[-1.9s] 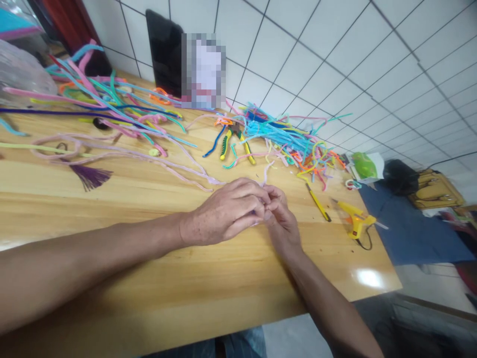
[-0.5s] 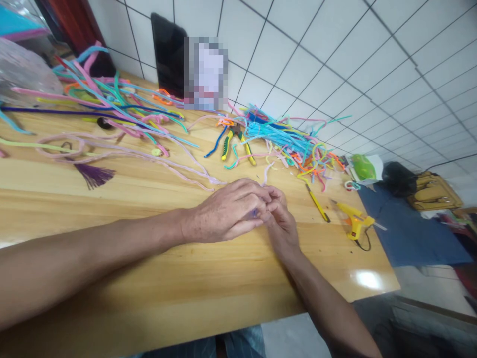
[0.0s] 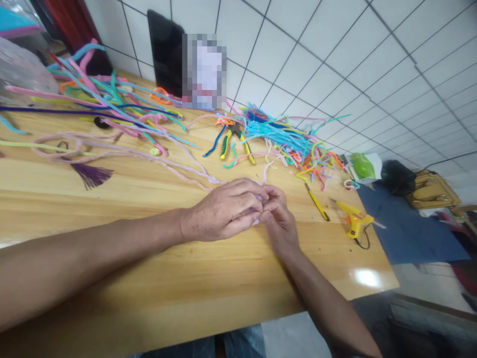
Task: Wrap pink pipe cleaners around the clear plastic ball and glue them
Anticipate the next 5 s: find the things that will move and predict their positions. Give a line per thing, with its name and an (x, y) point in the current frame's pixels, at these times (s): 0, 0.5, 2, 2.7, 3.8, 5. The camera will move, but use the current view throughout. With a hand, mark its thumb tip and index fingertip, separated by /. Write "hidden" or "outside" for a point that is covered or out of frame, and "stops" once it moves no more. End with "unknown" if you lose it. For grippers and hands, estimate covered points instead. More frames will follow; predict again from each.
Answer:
clear plastic ball wrapped in pink pipe cleaners: (255, 211) (253, 211) (254, 212) (255, 210) (249, 198) (252, 198)
left hand: (258, 215)/(261, 215) (259, 214)/(260, 218) (257, 215)/(261, 218) (257, 213)/(251, 219) (253, 217)/(259, 181) (251, 215)/(263, 181)
right hand: (260, 212)/(258, 219) (257, 214)/(256, 219) (258, 213)/(256, 218) (256, 214)/(254, 218) (261, 208)/(258, 198) (270, 200)/(267, 197)

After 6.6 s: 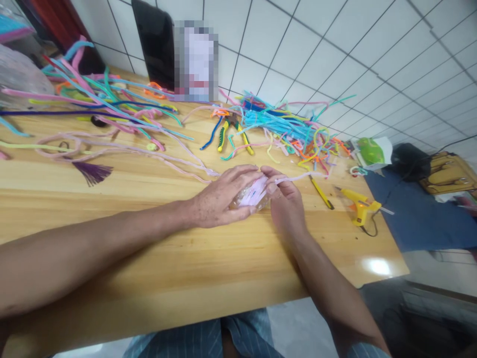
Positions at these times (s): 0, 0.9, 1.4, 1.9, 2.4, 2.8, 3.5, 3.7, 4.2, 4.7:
pale pink pipe cleaner: (279, 181) (281, 185) (281, 184) (279, 186) (277, 187) (275, 190) (273, 192) (274, 193) stops
right hand: (266, 185)/(266, 186) (258, 191)/(263, 189) (262, 189)/(267, 188) (261, 190)/(266, 188) (260, 193)/(262, 176) (259, 199)/(260, 178) (259, 205)/(262, 176) stops

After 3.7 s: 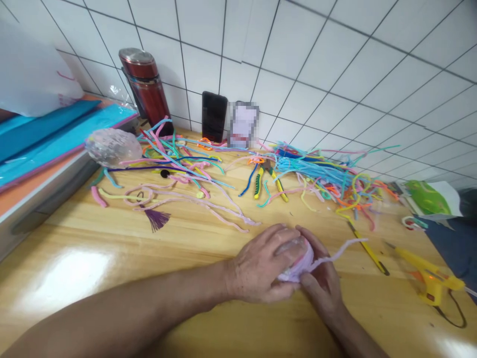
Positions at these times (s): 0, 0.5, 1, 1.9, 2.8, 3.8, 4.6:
pale pink pipe cleaner: (320, 262) (325, 265) (325, 265) (323, 263) (324, 264) (327, 257) (327, 250)
right hand: (302, 271)/(302, 233) (305, 277)/(296, 232) (304, 276)/(299, 233) (307, 279)/(300, 236) (300, 272)/(295, 233) (307, 255)/(301, 231) (312, 250)/(306, 239)

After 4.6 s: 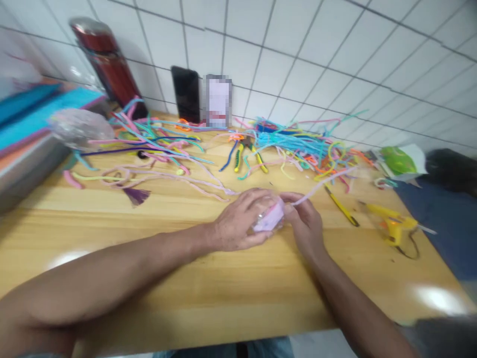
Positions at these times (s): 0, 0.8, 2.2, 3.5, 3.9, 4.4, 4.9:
pale pink pipe cleaner: (297, 203) (296, 204) (297, 204) (285, 210) (285, 213) (290, 212) (296, 205)
left hand: (269, 233)/(281, 203) (266, 229)/(282, 200) (268, 227)/(279, 201) (266, 222)/(277, 200) (267, 225)/(279, 202) (267, 225)/(277, 200) (269, 229)/(283, 203)
right hand: (282, 204)/(281, 199) (278, 207)/(282, 211) (281, 206)/(283, 211) (281, 211)/(279, 206) (281, 212)/(280, 214) (288, 212)/(292, 225) (280, 209)/(284, 218)

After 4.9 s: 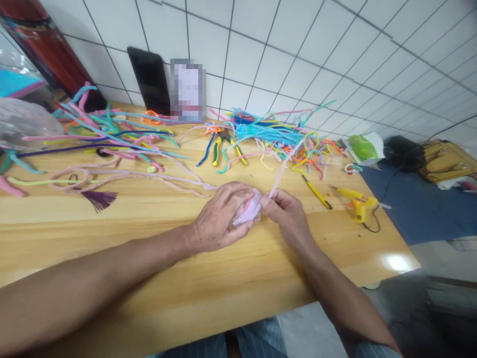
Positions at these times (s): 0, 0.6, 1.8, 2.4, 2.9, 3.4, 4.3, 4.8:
clear plastic ball wrapped in pink pipe cleaners: (247, 208) (249, 207) (246, 206) (247, 207) (248, 206) (249, 201) (247, 202) (240, 191)
pale pink pipe cleaner: (272, 193) (274, 194) (272, 190) (271, 190) (272, 190) (275, 185) (273, 178) (257, 161)
yellow hot glue gun: (359, 201) (359, 201) (359, 201) (359, 201) (359, 201) (359, 201) (362, 200) (333, 188)
left hand: (248, 220)/(259, 193) (248, 220)/(260, 194) (246, 218)/(257, 193) (248, 225)/(258, 190) (242, 222)/(260, 190) (243, 216)/(256, 186) (246, 217)/(251, 186) (243, 205)/(241, 173)
right hand: (256, 199)/(262, 207) (259, 203)/(263, 211) (255, 202)/(261, 203) (256, 197)/(262, 200) (257, 197)/(263, 200) (260, 191)/(262, 197) (349, 203)/(358, 213) (316, 200)/(312, 195)

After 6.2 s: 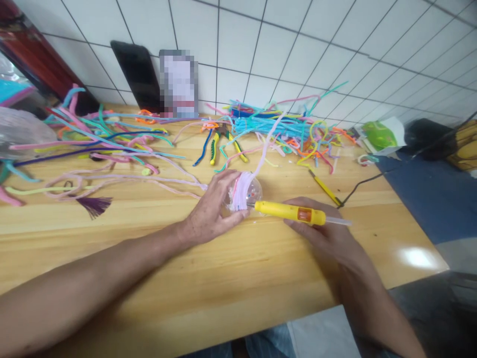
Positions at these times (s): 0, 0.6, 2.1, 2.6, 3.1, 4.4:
pale pink pipe cleaner: (260, 164) (259, 164) (251, 167) (244, 167) stops

